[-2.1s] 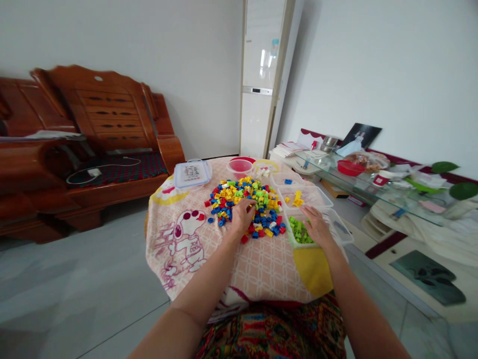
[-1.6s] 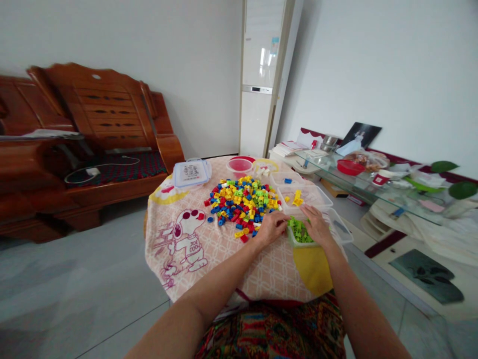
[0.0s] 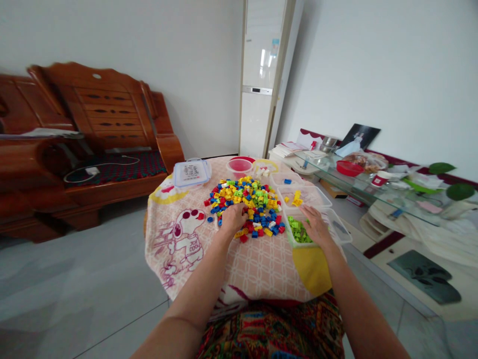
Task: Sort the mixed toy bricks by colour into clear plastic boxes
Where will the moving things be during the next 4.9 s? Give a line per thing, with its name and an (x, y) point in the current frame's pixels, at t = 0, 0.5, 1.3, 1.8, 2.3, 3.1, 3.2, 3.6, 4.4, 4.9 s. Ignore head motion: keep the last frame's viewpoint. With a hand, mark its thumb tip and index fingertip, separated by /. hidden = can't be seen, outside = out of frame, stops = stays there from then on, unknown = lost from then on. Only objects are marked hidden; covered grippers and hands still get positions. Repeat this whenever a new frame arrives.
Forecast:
green toy brick: hidden hidden hidden hidden (245, 206) (286, 224) (295, 225) hidden hidden hidden
left hand: (244, 215)/(247, 211) (258, 210)/(261, 210) (261, 214)/(263, 212) (247, 218)/(250, 206) (244, 213)/(248, 204) (284, 227)/(291, 225) (290, 233)/(300, 226) (285, 231)/(294, 223) (242, 217)/(245, 217) (244, 212)/(245, 211)

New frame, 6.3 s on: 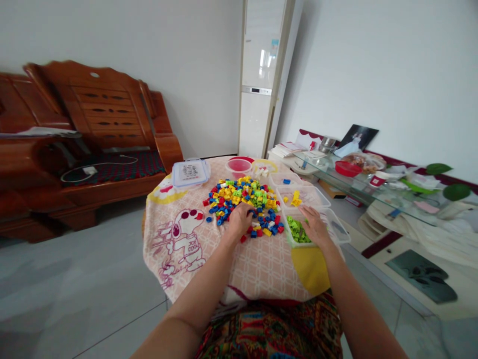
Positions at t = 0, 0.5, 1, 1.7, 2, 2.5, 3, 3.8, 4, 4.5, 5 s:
left hand: (249, 214)/(255, 210) (218, 206)/(218, 205) (251, 212)/(255, 208) (221, 212)/(220, 206) (227, 204)/(229, 197) (277, 220)/(285, 216) (267, 214)/(274, 209) (230, 215)/(232, 213) (232, 216)/(234, 213) (233, 211)/(234, 208) (270, 217)/(274, 212)

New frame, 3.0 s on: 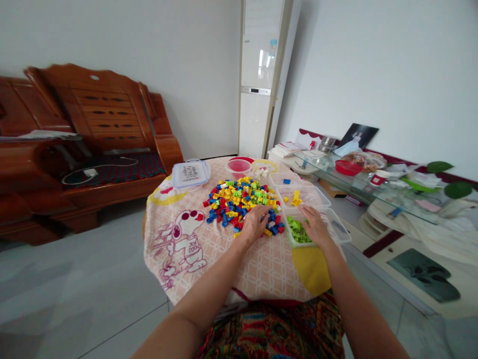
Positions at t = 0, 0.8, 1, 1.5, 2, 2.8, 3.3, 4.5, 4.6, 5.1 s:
left hand: (267, 215)/(274, 209) (230, 215)/(232, 213) (232, 216)/(234, 214) (233, 211)/(234, 208) (270, 217)/(274, 212) (236, 214)/(240, 211) (236, 217)/(237, 216) (291, 237)/(306, 225) (290, 237)/(303, 224) (252, 217)/(255, 211)

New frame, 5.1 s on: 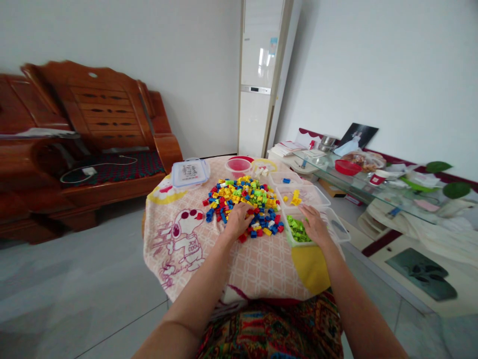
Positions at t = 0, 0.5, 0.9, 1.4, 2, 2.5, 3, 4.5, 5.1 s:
left hand: (252, 216)/(255, 211) (247, 216)/(249, 214) (230, 216)/(240, 211) (228, 208)/(234, 206) (228, 213)/(232, 206) (226, 212)/(232, 210) (234, 220)/(230, 220) (274, 217)/(275, 213) (251, 210)/(254, 210)

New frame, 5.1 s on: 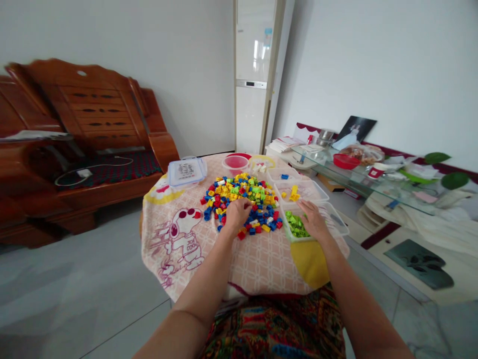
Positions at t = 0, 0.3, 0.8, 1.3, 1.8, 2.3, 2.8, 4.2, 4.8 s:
left hand: (249, 207)/(252, 207) (245, 214)/(247, 215) (247, 217)/(248, 218) (271, 216)/(274, 214) (273, 218)/(277, 215) (233, 194)/(235, 189) (206, 201)/(207, 197) (213, 201)/(215, 198) (213, 202)/(215, 199)
right hand: (303, 215)/(296, 202) (302, 216)/(296, 202) (302, 216)/(295, 202) (302, 215)/(296, 202) (304, 216)/(295, 202) (303, 214)/(296, 202) (279, 215)/(275, 215) unknown

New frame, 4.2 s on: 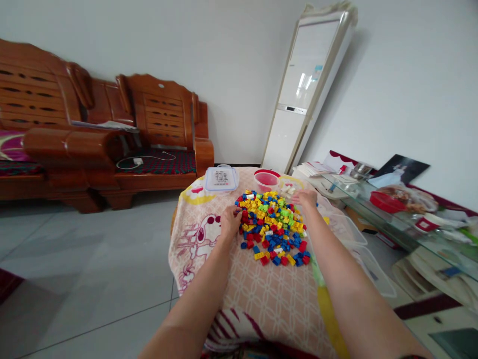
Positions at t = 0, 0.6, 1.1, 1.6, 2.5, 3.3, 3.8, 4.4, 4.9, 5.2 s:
white toy brick: (278, 249) (278, 249) (278, 249) (278, 249) (276, 249) (286, 223) hidden hidden hidden hidden

